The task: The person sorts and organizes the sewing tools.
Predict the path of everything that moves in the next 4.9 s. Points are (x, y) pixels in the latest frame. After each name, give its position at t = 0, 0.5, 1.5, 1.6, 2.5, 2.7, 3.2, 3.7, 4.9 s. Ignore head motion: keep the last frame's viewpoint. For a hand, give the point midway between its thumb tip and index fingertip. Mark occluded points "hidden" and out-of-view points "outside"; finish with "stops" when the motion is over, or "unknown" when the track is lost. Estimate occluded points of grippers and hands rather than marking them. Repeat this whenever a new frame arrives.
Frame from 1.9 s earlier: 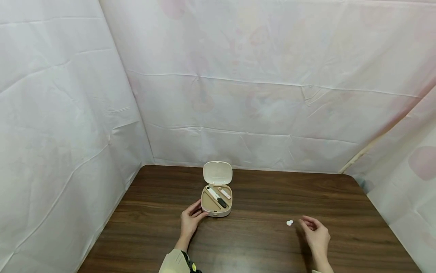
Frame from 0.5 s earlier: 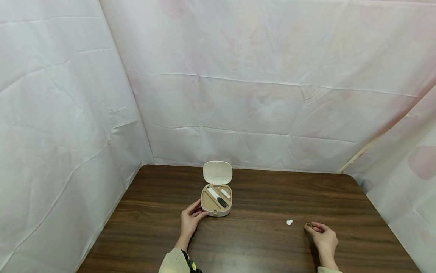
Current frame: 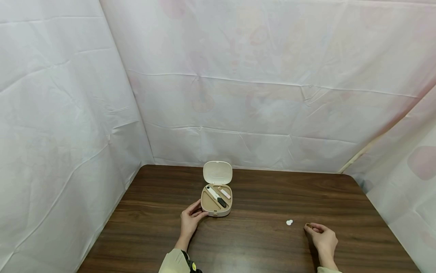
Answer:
gold thimble ring: (309, 225) (307, 225) (292, 220) (289, 219) (259, 216) (254, 216) (241, 213) (230, 207) hidden
right hand: (311, 229) (310, 230) (294, 222) (291, 221) (260, 219) (254, 219) (241, 216) (229, 210) unknown

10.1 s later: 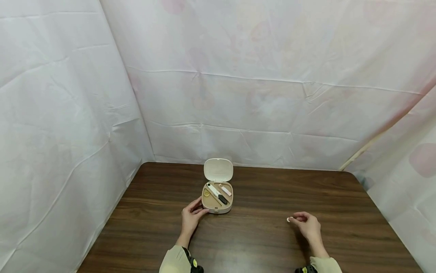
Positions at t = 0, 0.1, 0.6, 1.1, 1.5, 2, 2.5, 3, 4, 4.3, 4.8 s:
white needle threader: (290, 219) (289, 219) (290, 219) (289, 219) (289, 220) (288, 220) (282, 219) (271, 216) (246, 210) (239, 208) hidden
right hand: (293, 219) (293, 220) (292, 221) (291, 223) (291, 223) (290, 224) (284, 221) (272, 217) (248, 212) (240, 209) unknown

